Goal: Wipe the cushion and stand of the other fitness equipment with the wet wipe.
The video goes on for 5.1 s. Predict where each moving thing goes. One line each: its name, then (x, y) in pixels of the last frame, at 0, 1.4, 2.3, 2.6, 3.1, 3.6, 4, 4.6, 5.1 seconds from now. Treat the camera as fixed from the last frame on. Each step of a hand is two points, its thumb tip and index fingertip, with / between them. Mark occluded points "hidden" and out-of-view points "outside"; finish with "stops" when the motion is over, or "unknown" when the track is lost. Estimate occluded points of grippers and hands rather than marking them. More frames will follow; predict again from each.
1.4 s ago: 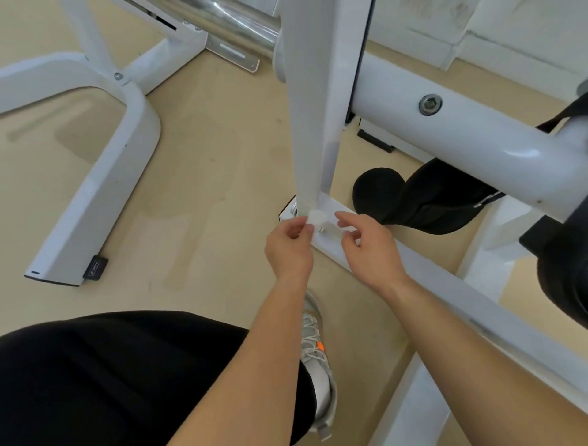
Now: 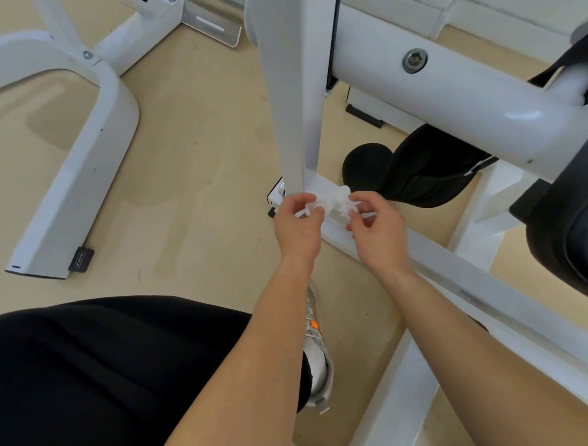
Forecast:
white wet wipe: (334, 203) (352, 207) (345, 201) (395, 224) (376, 217) (451, 258) (510, 302) (523, 308) (547, 322)
left hand: (319, 209)/(314, 199) (332, 231)/(340, 203) (340, 227)/(331, 188) (390, 260)/(387, 214) (364, 256)/(365, 209) (441, 308)/(446, 251) (486, 333)/(502, 282) (488, 334)/(508, 290) (501, 346)/(536, 303)
right hand: (354, 209)/(348, 197) (347, 258)/(362, 216) (347, 251)/(357, 205) (393, 272)/(412, 230) (366, 272)/(390, 224) (441, 313)/(472, 271) (486, 332)/(537, 307) (517, 364)/(546, 320) (536, 379)/(572, 329)

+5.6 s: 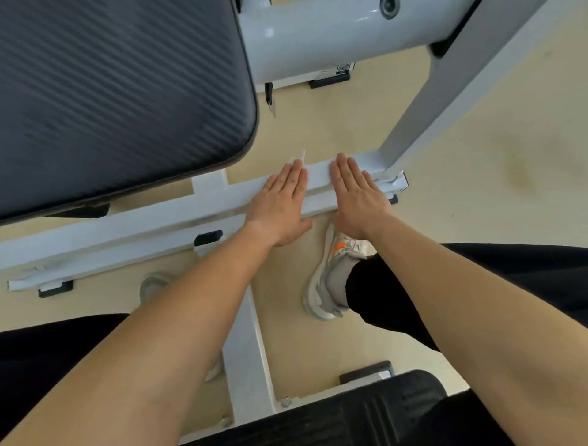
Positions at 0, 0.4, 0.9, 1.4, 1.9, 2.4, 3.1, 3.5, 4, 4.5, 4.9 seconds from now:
white wet wipe: (314, 173) (315, 172) (354, 164) (328, 175) (350, 184) (381, 180) (351, 40) (353, 11) outside outside outside
left hand: (311, 215)/(301, 165) (301, 218)/(307, 169) (340, 207)/(346, 157) (306, 194)/(323, 179) (347, 183)/(352, 182) (359, 166)/(367, 160) outside outside outside/(334, 20) outside outside
right hand: (341, 207)/(337, 160) (332, 213)/(328, 164) (363, 199)/(369, 156) (336, 194)/(334, 171) (359, 179)/(343, 177) (375, 155)/(382, 156) (402, 16)/outside (390, 39)/(370, 14) (353, 93)/(368, 20) (375, 85)/(441, 6) (370, 95)/(416, 8)

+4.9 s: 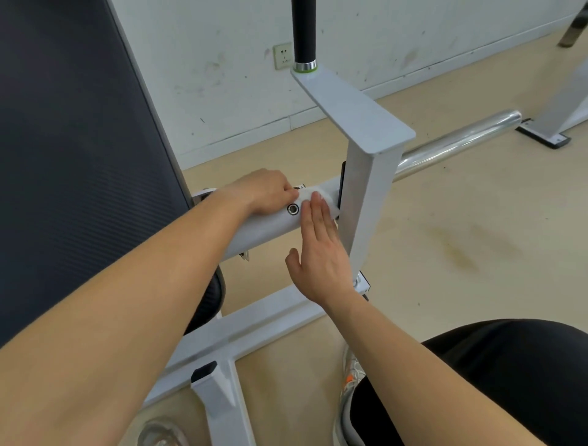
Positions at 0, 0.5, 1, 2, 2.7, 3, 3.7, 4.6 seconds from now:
white wet wipe: (311, 194) (285, 200) (260, 216) (238, 231) (250, 229) (241, 233) (236, 259) hidden
left hand: (293, 191)/(277, 208) (272, 202)/(251, 218) (255, 247)/(234, 217) (288, 268)/(236, 239) (291, 271)/(244, 244) (283, 276)/(231, 255) (260, 324)/(252, 296) (231, 274)/(240, 263)
right hand: (299, 250)/(310, 205) (292, 243)/(283, 209) (283, 244)/(271, 213) (256, 220)/(242, 217) (249, 226)/(248, 210) (229, 240)/(228, 216) (235, 248)/(230, 212) (293, 229)/(299, 196)

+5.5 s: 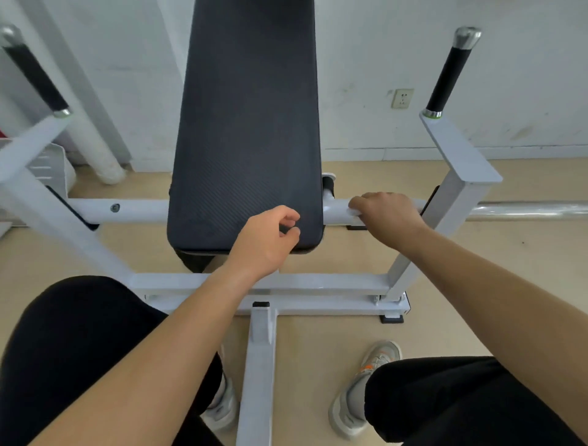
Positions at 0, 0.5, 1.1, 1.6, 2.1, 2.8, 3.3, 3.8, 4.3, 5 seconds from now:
white wet wipe: (355, 212) (116, 222) (105, 202) (113, 201) (134, 195) hidden hidden hidden hidden (112, 205)
left hand: (295, 227)/(298, 215) (111, 226)/(107, 201) (92, 217)/(94, 208) (119, 224)/(109, 210) (125, 212)/(134, 201) (152, 215)/(153, 195) (141, 221)/(149, 194) (162, 219)/(158, 198) (142, 217)/(148, 198) (103, 210)/(103, 209)
right hand: (372, 211)/(359, 207) (98, 216)/(98, 218) (118, 184)/(111, 190) (124, 194)/(124, 199) (129, 175)/(116, 162) (163, 166)/(157, 159) (165, 167)/(159, 164) (163, 175)/(157, 172) (139, 186)/(138, 187) (133, 190)/(130, 190)

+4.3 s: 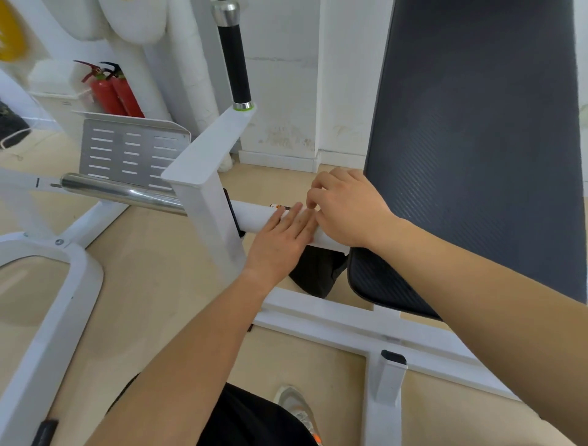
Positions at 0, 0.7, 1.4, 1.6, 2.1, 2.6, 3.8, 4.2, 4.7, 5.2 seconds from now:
white wet wipe: hidden (273, 216) (273, 224) (273, 227) (272, 235) (326, 230) outside outside outside outside
left hand: (298, 234)/(308, 212) (265, 220)/(263, 219) (250, 226)/(252, 227) (268, 228)/(270, 231) (263, 232)/(263, 234) (324, 222)/(324, 221) outside outside outside outside
right hand: (321, 204)/(314, 203) (308, 206)/(298, 203) (297, 217)/(291, 215) (293, 218)/(288, 217) (296, 220)/(293, 218) (353, 210)/(329, 192) outside outside outside outside

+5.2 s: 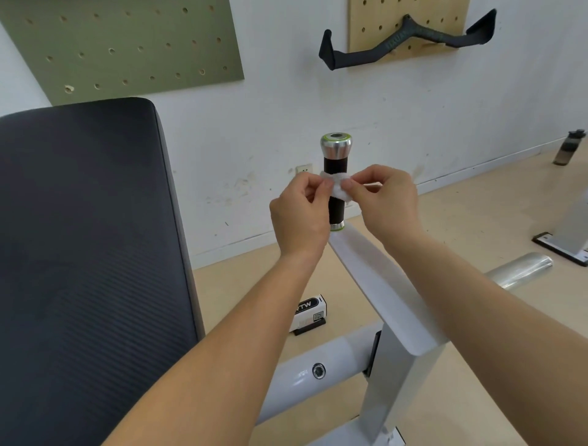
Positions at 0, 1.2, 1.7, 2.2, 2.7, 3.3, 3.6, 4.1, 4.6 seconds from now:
white wet wipe: (337, 185) (334, 205) (322, 213) (324, 189) (324, 195) (334, 195) (338, 174) (354, 170) (350, 178)
left hand: (326, 181)/(327, 190) (326, 205)/(324, 216) (316, 202)/(329, 208) (318, 184)/(322, 183) (324, 189)/(324, 190) (331, 189)/(329, 183) (296, 193)/(302, 184) (284, 201)/(289, 192) (282, 206)/(286, 197)
right hand: (347, 180)/(348, 187) (339, 208)/(345, 213) (321, 208)/(319, 205) (373, 201)/(360, 197) (361, 203)/(349, 201) (339, 190)/(333, 182) (344, 159)/(347, 164) (364, 159)/(359, 156) (353, 170)/(338, 178)

